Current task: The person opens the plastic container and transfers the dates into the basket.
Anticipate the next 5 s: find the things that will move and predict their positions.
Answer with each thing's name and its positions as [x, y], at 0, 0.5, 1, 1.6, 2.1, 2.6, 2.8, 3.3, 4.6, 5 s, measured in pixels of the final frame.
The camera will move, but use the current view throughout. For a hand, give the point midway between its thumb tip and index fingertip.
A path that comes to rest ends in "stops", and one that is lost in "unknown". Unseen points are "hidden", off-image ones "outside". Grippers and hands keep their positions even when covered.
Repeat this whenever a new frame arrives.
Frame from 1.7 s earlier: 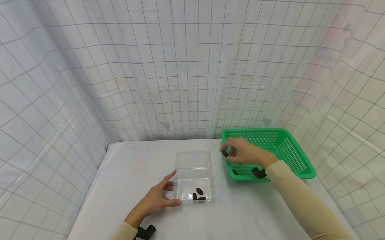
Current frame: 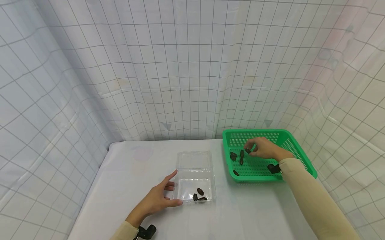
dark brown date: [248, 151] [248, 160] stops
dark brown date: [200, 191] [200, 191] [200, 191] [200, 191] [200, 191] [200, 191] [200, 191] [200, 191] [201, 184] [203, 180]
right hand: [241, 152] [241, 152] [234, 152] [218, 161] [203, 179] [194, 189] [194, 191] [194, 192] [195, 185] [197, 181]

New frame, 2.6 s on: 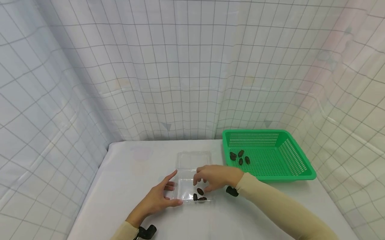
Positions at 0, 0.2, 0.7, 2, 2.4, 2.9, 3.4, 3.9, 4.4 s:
dark brown date: [200, 191] [200, 191] [200, 190] [200, 184] [203, 180] [207, 176] [214, 171] [220, 162] [228, 157]
right hand: [194, 189] [193, 191] [193, 192] [195, 185] [197, 181] [201, 177] [208, 172] [214, 164] [221, 159]

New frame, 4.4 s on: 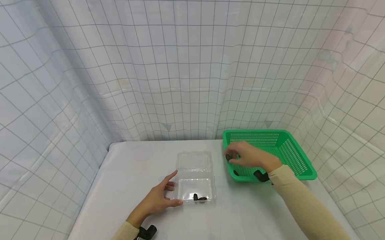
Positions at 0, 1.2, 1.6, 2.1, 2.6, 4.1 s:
dark brown date: [228, 157] [236, 155] [237, 164] stops
right hand: [221, 159] [229, 157] [231, 156] [229, 154] [220, 159] [192, 195]

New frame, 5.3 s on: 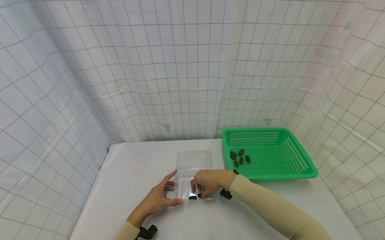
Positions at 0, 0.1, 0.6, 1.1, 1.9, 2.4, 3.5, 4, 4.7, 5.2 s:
dark brown date: [200, 195] [200, 195] [200, 193] [201, 189] [206, 177] [213, 172] [232, 156] [240, 157] [246, 171] [246, 171]
right hand: [192, 194] [193, 194] [194, 193] [196, 190] [202, 178] [208, 173] [226, 157] [235, 158] [237, 158] [222, 160]

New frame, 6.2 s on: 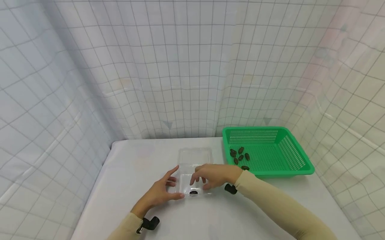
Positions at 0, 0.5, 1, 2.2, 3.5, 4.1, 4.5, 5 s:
dark brown date: [194, 193] [194, 193] [194, 192] [194, 192] [202, 175] [215, 160] [226, 153] [235, 151]
right hand: [192, 187] [189, 192] [189, 193] [189, 192] [197, 176] [210, 162] [220, 155] [230, 154]

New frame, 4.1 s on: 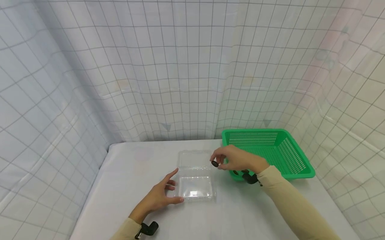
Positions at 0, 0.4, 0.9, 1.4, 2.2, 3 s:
dark brown date: [215, 163] [226, 156] [235, 154] [241, 155] [249, 156] [246, 159]
right hand: [209, 165] [220, 158] [230, 156] [235, 156] [242, 158] [239, 157]

